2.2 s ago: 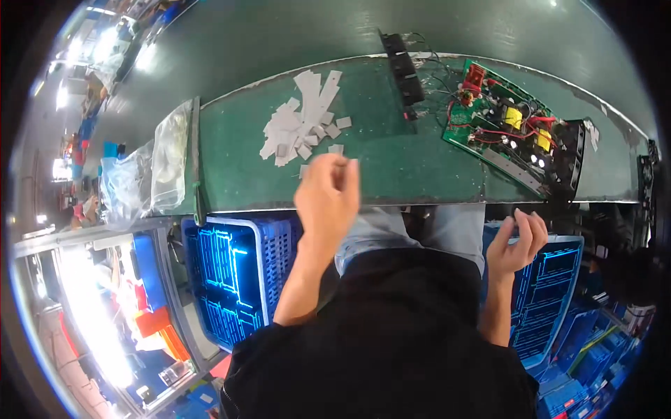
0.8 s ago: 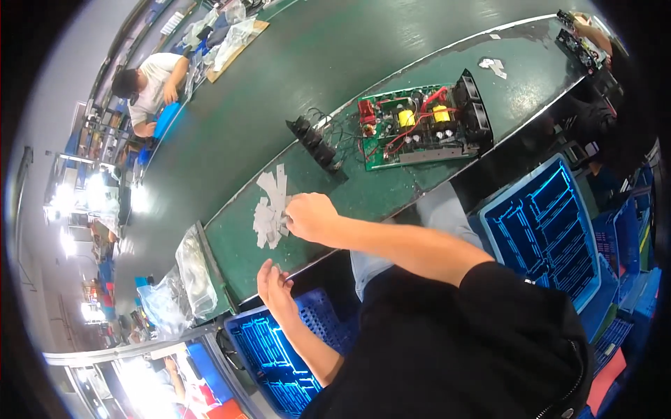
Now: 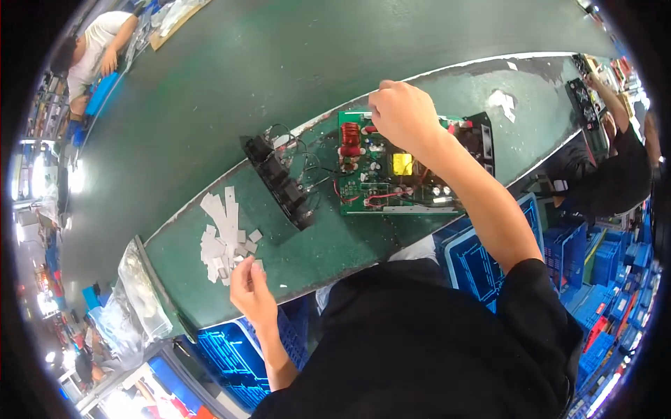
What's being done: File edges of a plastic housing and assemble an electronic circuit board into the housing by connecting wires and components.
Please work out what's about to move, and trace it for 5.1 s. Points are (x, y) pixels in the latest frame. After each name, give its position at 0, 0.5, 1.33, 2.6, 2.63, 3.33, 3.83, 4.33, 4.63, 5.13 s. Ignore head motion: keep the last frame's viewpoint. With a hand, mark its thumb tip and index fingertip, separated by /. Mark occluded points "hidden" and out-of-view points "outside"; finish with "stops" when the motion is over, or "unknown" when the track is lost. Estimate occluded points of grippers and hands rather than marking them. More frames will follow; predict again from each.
small grey square pad: (372, 111) (354, 121) hidden hidden hidden hidden hidden hidden hidden hidden
small grey square pad: hidden hidden hidden (245, 283) (243, 283) (343, 248) (447, 204) (422, 169) (407, 150) (384, 123)
left hand: (255, 263)/(253, 257) (255, 253)/(255, 243) (311, 250)/(314, 244) (252, 288)/(241, 285) (251, 288)/(241, 285) (264, 309)/(262, 301) (279, 272)/(279, 266) (579, 269)/(584, 259) (273, 272)/(266, 262) (276, 265)/(271, 259)
right hand: (381, 106)/(382, 107) (374, 124)/(367, 119) (398, 128)/(395, 122) (274, 277)/(258, 274) (265, 283)/(250, 279) (307, 314)/(289, 304) (461, 198)/(451, 192) unknown

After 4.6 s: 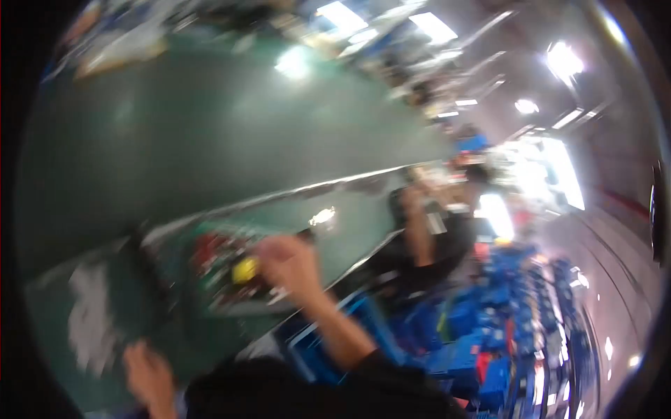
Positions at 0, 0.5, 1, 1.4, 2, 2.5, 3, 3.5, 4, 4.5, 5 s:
small grey square pad: (271, 241) (254, 220) (248, 222) hidden hidden hidden hidden hidden hidden hidden hidden
small grey square pad: hidden (154, 336) (156, 329) (181, 333) (229, 335) (265, 223) (257, 230) hidden hidden hidden hidden
left hand: (154, 344)/(149, 332) (158, 335)/(154, 328) (159, 330)/(155, 322) (200, 338)/(218, 318) (224, 333)/(231, 323) (162, 326)/(164, 322) (120, 351)/(118, 346) (99, 368)/(90, 365) (92, 326)/(78, 321) (97, 322)/(88, 317) (93, 317)/(85, 311)
right hand: (293, 249)/(291, 244) (258, 216)/(257, 213) (261, 226)/(253, 218) (235, 344)/(219, 336) (241, 337)/(233, 328) (271, 221)/(272, 217) (276, 230)/(262, 225) (269, 280)/(262, 272) (271, 321)/(264, 316) (267, 326)/(260, 322) (276, 329)/(270, 325)

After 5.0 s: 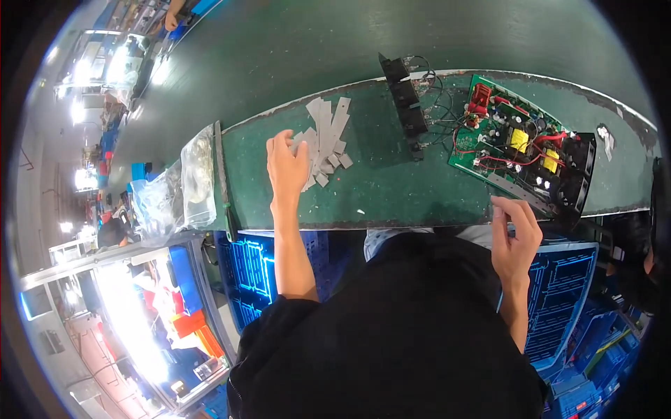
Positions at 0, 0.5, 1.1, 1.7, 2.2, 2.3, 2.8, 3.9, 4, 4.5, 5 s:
long grey insulating strip: (297, 140) (292, 144) (498, 186) (572, 96) (560, 92) stops
left hand: (304, 142)/(298, 137) (297, 143)/(285, 136) (490, 187)/(490, 177) (562, 94)/(562, 91) (546, 84)/(552, 84) (545, 84)/(553, 82) (542, 92)/(550, 91) (544, 95)/(552, 90) (543, 95)/(553, 91) (546, 95)/(554, 92) (550, 89)/(548, 90)
right hand: (503, 208)/(499, 200) (478, 218)/(474, 208) (506, 208)/(510, 182) (585, 108)/(584, 103) (577, 106)/(573, 102) (580, 107)/(574, 100) (578, 110)/(570, 103) (579, 110)/(574, 103) (579, 109)/(573, 103) (579, 110)/(573, 104) (574, 108)/(570, 103)

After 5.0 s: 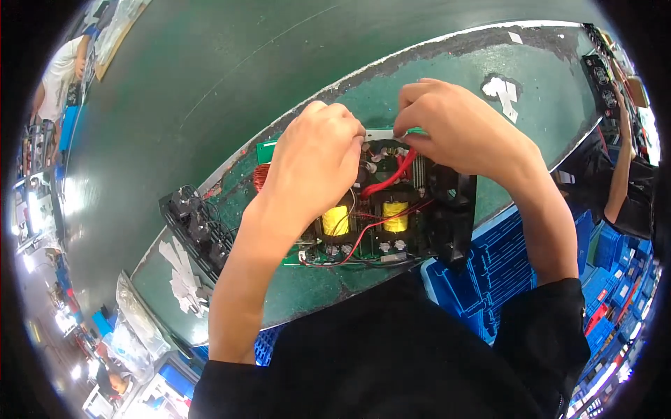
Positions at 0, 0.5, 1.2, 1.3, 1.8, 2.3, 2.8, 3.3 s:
left hand: (356, 138)/(354, 138) (350, 142)/(351, 140) (351, 144)/(354, 139) (351, 145)/(354, 141) (343, 153)/(363, 136) (342, 159)/(353, 149) (352, 149)/(354, 149) (347, 146)/(356, 145)

